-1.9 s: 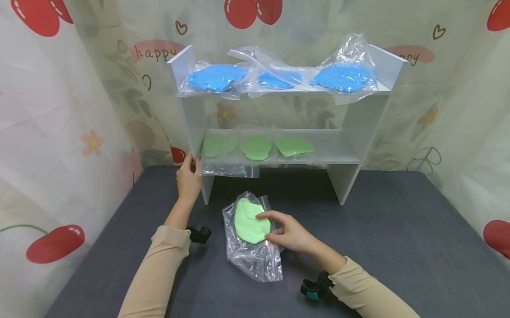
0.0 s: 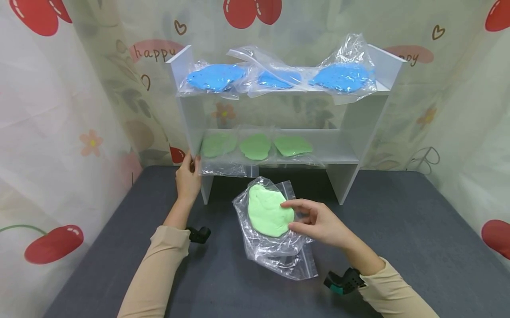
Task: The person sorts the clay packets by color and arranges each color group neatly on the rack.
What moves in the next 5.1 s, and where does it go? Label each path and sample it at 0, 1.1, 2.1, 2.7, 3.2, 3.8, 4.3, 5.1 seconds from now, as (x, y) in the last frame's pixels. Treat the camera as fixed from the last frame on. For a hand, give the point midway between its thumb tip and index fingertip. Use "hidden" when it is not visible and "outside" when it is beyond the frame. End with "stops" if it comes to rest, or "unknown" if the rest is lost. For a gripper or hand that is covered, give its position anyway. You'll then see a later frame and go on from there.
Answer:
green clay packet in clear bag: (271, 217) (284, 197) (304, 169) (312, 161) (322, 154) (331, 143) stops
right hand: (285, 214) (299, 198) (318, 173) (326, 164) (334, 155) (338, 145) (334, 147) (333, 150)

